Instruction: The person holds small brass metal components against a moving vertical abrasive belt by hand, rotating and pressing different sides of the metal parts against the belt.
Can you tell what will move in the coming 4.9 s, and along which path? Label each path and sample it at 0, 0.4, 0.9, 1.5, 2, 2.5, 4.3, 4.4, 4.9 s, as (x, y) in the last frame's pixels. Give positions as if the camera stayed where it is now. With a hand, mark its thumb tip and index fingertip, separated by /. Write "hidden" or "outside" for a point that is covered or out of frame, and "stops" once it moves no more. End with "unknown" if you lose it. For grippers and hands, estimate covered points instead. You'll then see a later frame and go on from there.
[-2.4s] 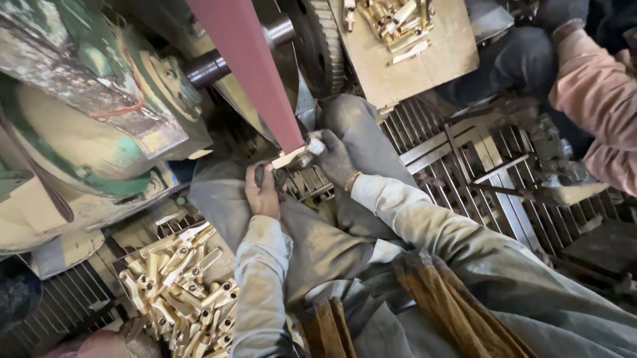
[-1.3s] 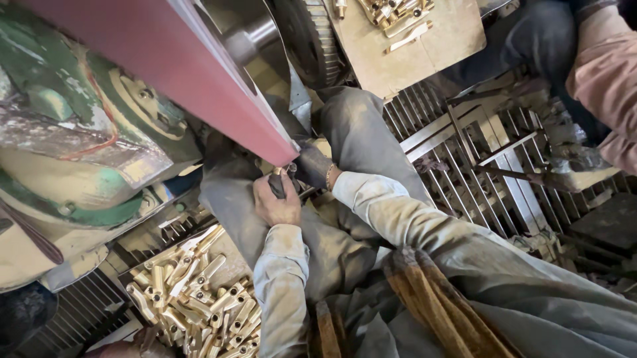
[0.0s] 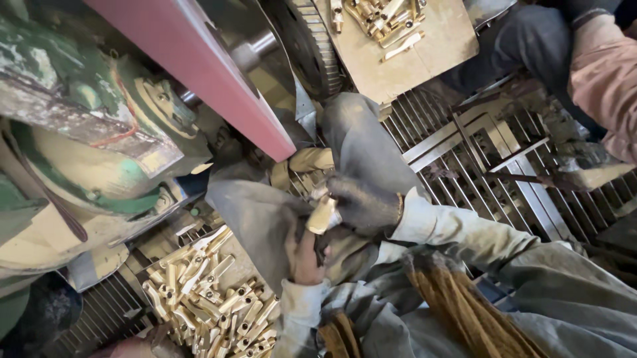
brass handle piece: (321, 214) (307, 180) (297, 162) (305, 157) (305, 162) (288, 198) (323, 186) (363, 155) (409, 53)
small dark rag pad: (320, 244) (276, 210) (271, 186) (286, 179) (298, 182) (259, 231) (313, 229) (311, 235) (256, 248)
left hand: (315, 225)/(316, 212) (289, 201)/(283, 190) (270, 177)/(274, 176) (271, 166)/(279, 166) (290, 162)/(300, 164) (270, 219)/(258, 210) (330, 212)/(309, 204) (325, 222)/(309, 213) (261, 231)/(258, 229)
right hand: (324, 199)/(308, 201) (324, 184)/(311, 162) (305, 160)/(298, 152) (309, 156)/(303, 148) (298, 174)/(303, 155) (307, 191)/(298, 179) (342, 173)/(322, 165) (377, 143)/(361, 131) (418, 51)/(424, 56)

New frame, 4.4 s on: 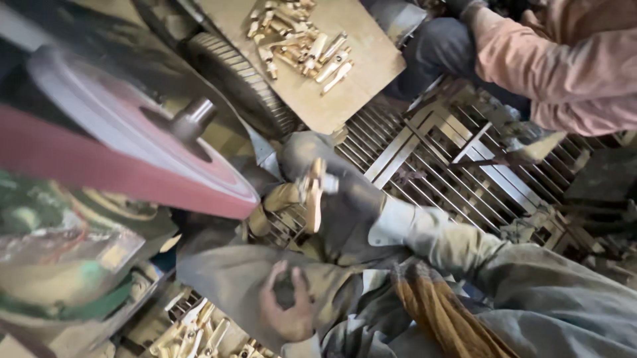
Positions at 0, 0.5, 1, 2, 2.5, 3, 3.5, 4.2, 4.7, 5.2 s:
brass handle piece: (315, 196) (339, 79) (321, 90) stops
brass handle piece: hidden hidden hidden (210, 303) (207, 323) (294, 271) (293, 253) (255, 209) (264, 211) (248, 214)
small dark rag pad: (285, 288) (239, 310) (222, 307) (201, 323) (213, 345) (289, 296) (263, 286) (239, 231) (245, 233) (235, 240)
left hand: (295, 270)/(278, 266) (240, 291)/(237, 289) (219, 291)/(215, 292) (209, 310)/(202, 309) (221, 336)/(209, 340) (295, 299)/(277, 282) (275, 282)/(265, 266) (246, 224)/(243, 220) (250, 223)/(248, 218) (241, 230)/(233, 225)
right hand: (324, 182)/(307, 172) (348, 76)/(354, 79) (361, 67)/(366, 63) (340, 160)/(339, 151) (301, 224)/(295, 217) (305, 281)/(282, 276) (307, 239)/(292, 238) (267, 205)/(259, 196) (276, 203)/(272, 199) (261, 214)/(247, 200)

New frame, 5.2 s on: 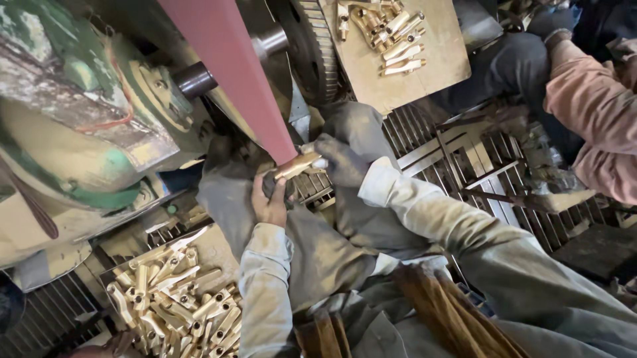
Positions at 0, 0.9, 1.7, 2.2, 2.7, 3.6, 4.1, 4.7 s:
brass handle piece: (298, 165) (330, 221) (324, 192) (303, 157) (305, 153) (307, 163) (304, 154) (314, 162)
small dark rag pad: (275, 186) (290, 242) (289, 215) (285, 177) (287, 175) (284, 185) (288, 175) (303, 175)
left hand: (284, 179)/(277, 171) (303, 233)/(296, 217) (299, 208)/(296, 200) (294, 170)/(293, 165) (293, 166)/(291, 160) (295, 178)/(293, 174) (284, 163)/(287, 163) (307, 170)/(309, 171)
right hand: (312, 169)/(306, 151) (351, 228)/(339, 197) (340, 194)/(331, 175) (323, 148)/(312, 142) (317, 151)/(313, 144) (326, 149)/(319, 146) (321, 142)/(318, 140) (324, 153)/(320, 139)

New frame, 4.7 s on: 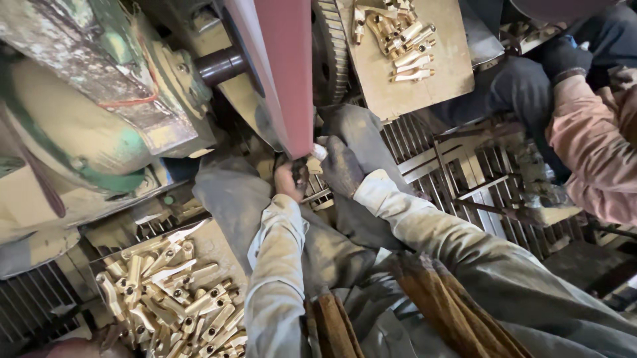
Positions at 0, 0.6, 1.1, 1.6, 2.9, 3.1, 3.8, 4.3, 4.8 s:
brass handle piece: (312, 162) (309, 194) (290, 166) (291, 163) (337, 240) (352, 250) (350, 255) (352, 247) (314, 209)
small dark rag pad: (299, 174) (270, 219) (262, 184) (272, 181) (288, 259) (307, 259) (298, 285) (321, 263) (282, 228)
left hand: (303, 170)/(306, 171) (282, 207)/(277, 197) (269, 175)/(267, 172) (280, 170)/(275, 172) (292, 245)/(296, 231) (301, 237)/(312, 228) (315, 274)/(305, 256) (315, 246)/(317, 233) (298, 221)/(290, 208)
right hand: (325, 154)/(321, 140) (340, 179)/(328, 171) (310, 151)/(306, 147) (300, 150)/(294, 144) (354, 224)/(339, 225) (335, 262)/(312, 234) (352, 233)/(325, 232) (335, 258)/(320, 234) (339, 207)/(320, 188)

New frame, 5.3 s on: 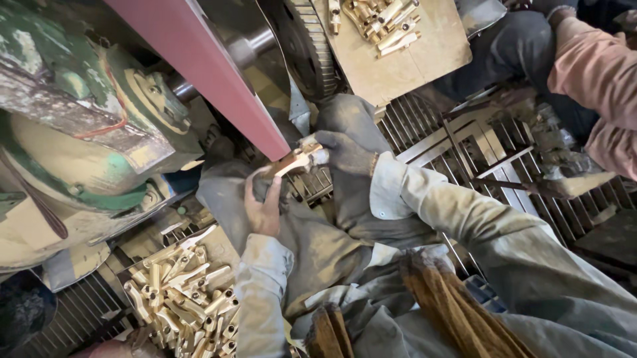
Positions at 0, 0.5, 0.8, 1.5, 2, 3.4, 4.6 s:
brass handle piece: (293, 161) (295, 153) (301, 154) (302, 196) (270, 174) (290, 189) outside
small dark rag pad: (265, 190) (270, 179) (276, 173) (271, 226) (241, 200) (287, 219) (227, 268)
left hand: (276, 179)/(267, 169) (267, 166)/(273, 165) (270, 165)/(276, 164) (276, 212)/(272, 205) (249, 188)/(243, 184) (305, 204)/(282, 198) (225, 261)/(226, 256)
right hand: (312, 156)/(300, 145) (311, 134)/(298, 140) (308, 153)/(302, 143) (325, 196)/(316, 177) (283, 167)/(277, 166) (310, 176)/(292, 174) outside

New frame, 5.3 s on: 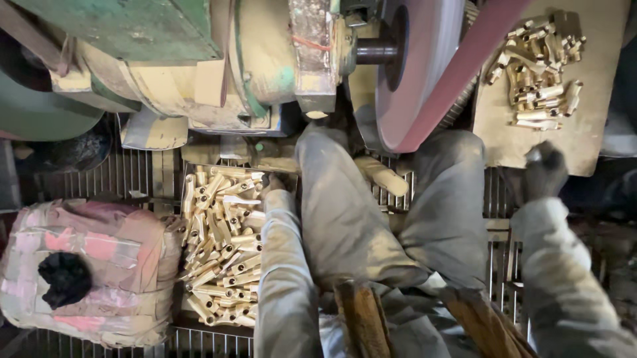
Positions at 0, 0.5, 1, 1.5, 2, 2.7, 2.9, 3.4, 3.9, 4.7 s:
brass handle piece: hidden (310, 200) (446, 217) (415, 235) (427, 190) (421, 175) (424, 176) (415, 169) (416, 181) (426, 193)
small dark rag pad: (273, 181) (300, 210) (378, 238) (380, 228) (390, 190) (394, 176) (395, 175) (391, 173) (386, 180) (391, 192)
left hand: (268, 161)/(272, 162) (299, 205)/(296, 198) (396, 254)/(393, 236) (395, 235)/(397, 219) (402, 193)/(403, 182) (404, 170)/(406, 169) (405, 169)/(408, 168) (400, 168)/(399, 168) (395, 172)/(396, 172) (403, 197)/(405, 180)
right hand: (533, 154)/(540, 142) (482, 223)/(484, 213) (427, 235)/(422, 229) (431, 250)/(430, 230) (444, 200)/(447, 181) (440, 177)/(436, 169) (431, 177)/(429, 167) (431, 175)/(430, 167) (422, 175)/(422, 166) (449, 205)/(450, 187)

